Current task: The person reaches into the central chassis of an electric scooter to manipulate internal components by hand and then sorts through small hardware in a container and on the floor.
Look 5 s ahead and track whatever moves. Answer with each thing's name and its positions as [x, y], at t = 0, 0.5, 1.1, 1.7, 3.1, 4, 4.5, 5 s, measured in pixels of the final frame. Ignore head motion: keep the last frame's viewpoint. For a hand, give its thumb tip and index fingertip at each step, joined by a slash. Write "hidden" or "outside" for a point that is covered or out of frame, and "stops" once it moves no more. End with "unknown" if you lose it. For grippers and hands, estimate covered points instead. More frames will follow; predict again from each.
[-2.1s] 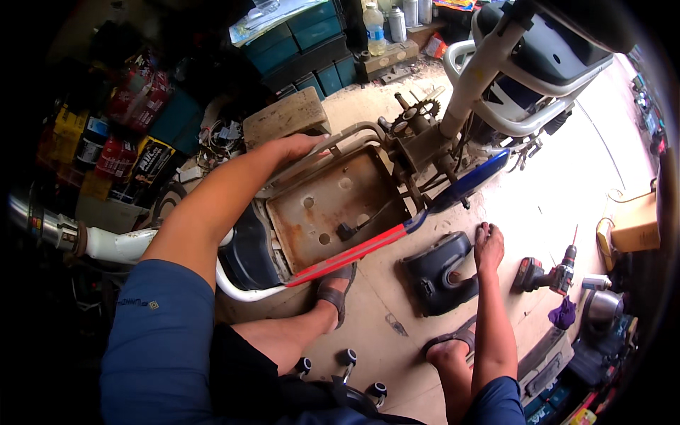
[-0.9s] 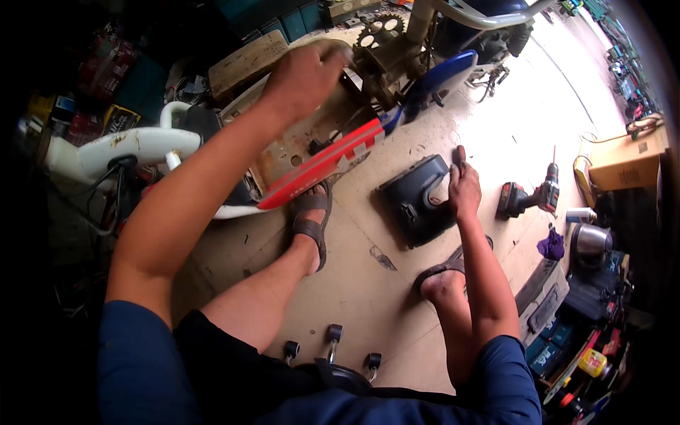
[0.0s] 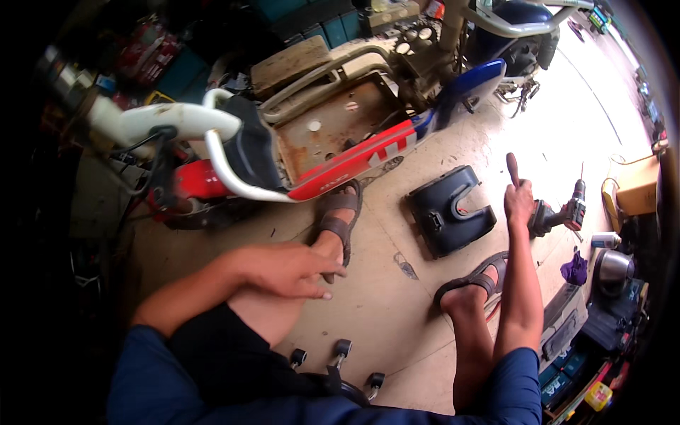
yellow-collared screwdriver: [514, 174] [591, 269] outside [134, 314] [167, 314] [86, 259] [76, 239] [104, 164]
coiled black extension cord with white socket: hidden [175, 179] [175, 179] [175, 179] [176, 177] [158, 227] [140, 230] hidden
left hand: [327, 297]/[342, 273] [207, 292]/[229, 278] [194, 373]/[197, 342] [198, 311]/[206, 307] [189, 214]/[183, 191] [160, 260]/[161, 258] [152, 254]/[152, 246] [161, 189]/[164, 181]
right hand: [515, 187]/[521, 184] [599, 265]/[575, 236] outside/[238, 424] [144, 337]/[147, 316] [160, 318]/[173, 317] [89, 275]/[90, 266] [75, 245]/[84, 236] [108, 190]/[105, 169]

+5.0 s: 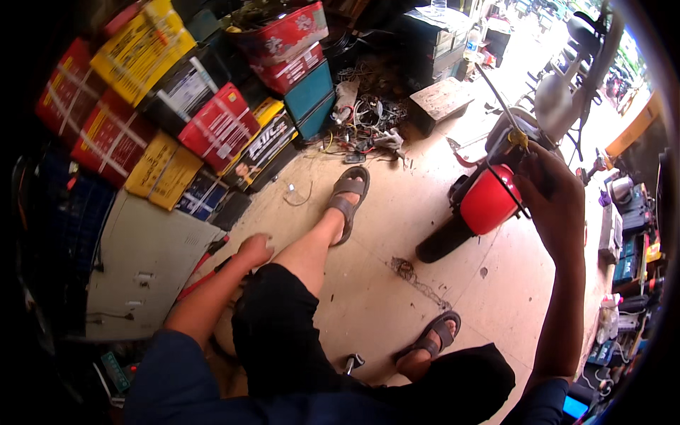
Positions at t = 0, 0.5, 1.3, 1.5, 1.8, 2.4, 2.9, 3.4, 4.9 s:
yellow-collared screwdriver: [517, 138] [492, 159] [518, 171] [524, 178] [530, 186] [528, 179] stops
tangled bundle of scrap wires: [367, 127] [367, 127] [360, 117] [358, 90] [357, 104] [354, 124] [370, 58] [370, 70] [370, 70]
crumpled dirty rag: [345, 98] [345, 98] [345, 98] [334, 87] [335, 83] [335, 83] [347, 66] stops
left hand: [270, 249]/[266, 240] [363, 170]/[371, 153] [364, 122]/[365, 121] [363, 104]/[365, 98] [357, 118]/[362, 112] [356, 142]/[339, 140] [377, 60]/[377, 68] [380, 78]/[382, 71] [355, 129]/[356, 122]
right hand: [517, 177]/[523, 145] [505, 178]/[505, 146] [516, 176]/[520, 164] [520, 181]/[525, 177] [524, 189]/[526, 186] [521, 188]/[521, 184] [524, 192]/[523, 186] [521, 188]/[523, 181] [519, 191]/[521, 186]

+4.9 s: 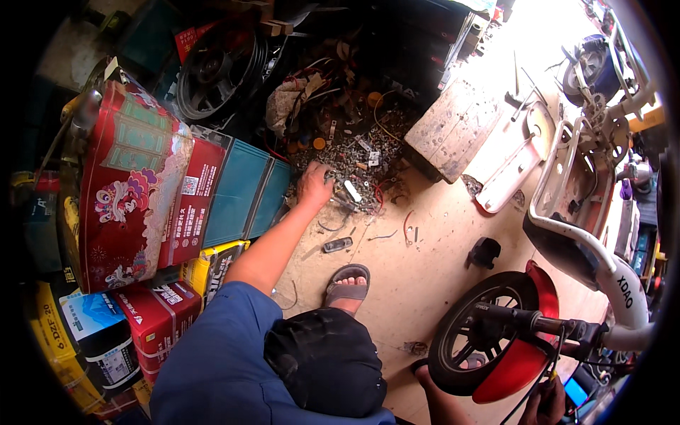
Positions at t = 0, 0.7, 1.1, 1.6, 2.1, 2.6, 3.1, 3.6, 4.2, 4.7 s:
small white plastic connector: [352, 191] [352, 191] [352, 191] [352, 191] [354, 199] [352, 196] [347, 206] [347, 206] [353, 208] hidden
left hand: [331, 179]/[330, 168] [333, 169]/[329, 170] [318, 175]/[319, 168] [320, 185]/[324, 173] [353, 223]/[352, 215] [358, 191]/[355, 168] [341, 201]/[341, 192] [326, 206]/[324, 194] [349, 221]/[353, 213] [370, 226]/[377, 217]

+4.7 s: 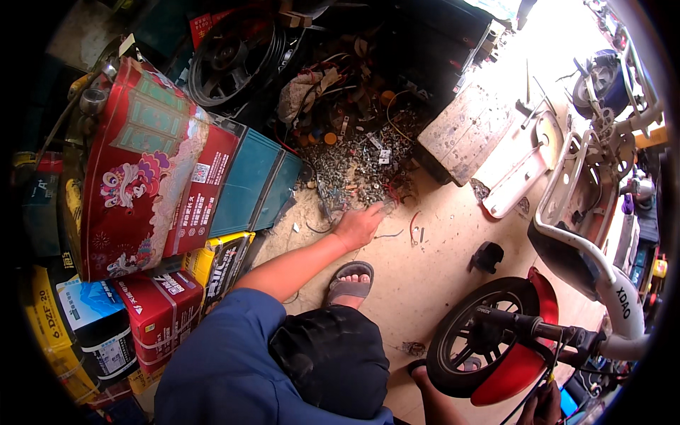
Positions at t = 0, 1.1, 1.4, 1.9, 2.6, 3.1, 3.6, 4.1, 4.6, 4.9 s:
left hand: [375, 224]/[382, 215] [357, 195]/[359, 186] [377, 195]/[378, 188] [364, 187]/[364, 183] [369, 180]/[365, 183] [351, 183]/[355, 179] [341, 178]/[349, 172] [359, 178]/[359, 174] [369, 177]/[365, 171] [380, 141]/[379, 131]

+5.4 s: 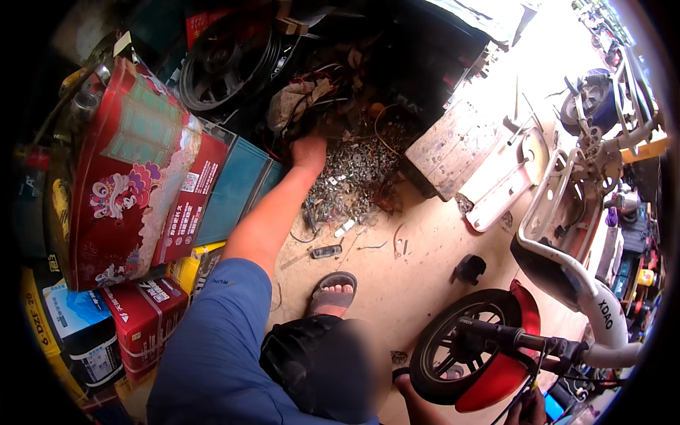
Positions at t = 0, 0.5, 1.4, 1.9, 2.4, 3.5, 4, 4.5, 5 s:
small dark oblong plastic part: [325, 252] [325, 252] [325, 252] [325, 252] [325, 252] [325, 252] [325, 252] [328, 216] [324, 204]
left hand: [320, 148]/[322, 139] [385, 147]/[390, 140] [370, 160]/[385, 152] [336, 178]/[345, 165] [371, 207]/[374, 201] [365, 245]/[376, 235] [340, 270]/[338, 276] [333, 216]/[302, 206] [354, 141]/[338, 144]

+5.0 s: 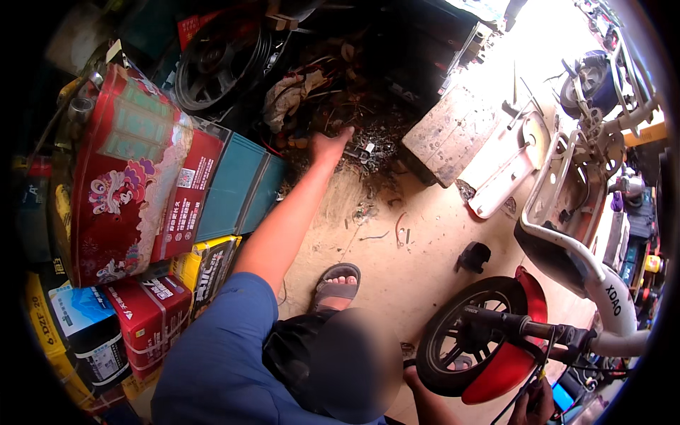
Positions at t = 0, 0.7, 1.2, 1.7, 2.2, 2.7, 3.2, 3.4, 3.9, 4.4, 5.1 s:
yellow-collared screwdriver: [540, 375] [540, 376] [540, 377] [538, 375] [535, 368] [530, 363] [552, 395] [523, 409] outside [452, 385] [353, 336]
small dark oblong plastic part: [323, 197] [317, 181] [317, 181] [317, 181] hidden hidden hidden hidden hidden hidden hidden
left hand: [350, 131]/[334, 135] [378, 204]/[377, 209] [388, 202]/[388, 207] [379, 171]/[382, 174] [369, 180]/[374, 174] [544, 172]/[530, 164] [419, 258]/[412, 245] [388, 269]/[369, 265] outside [454, 403]/[444, 396] [367, 335]/[366, 328]
right hand: [529, 390]/[532, 384] [529, 389]/[534, 381] [528, 387]/[537, 379] [529, 388]/[532, 380] [520, 388]/[537, 373] [515, 386]/[532, 373] [535, 409]/[538, 411] [500, 415]/[508, 407] outside [414, 406]/[423, 380] [342, 386]/[348, 350]

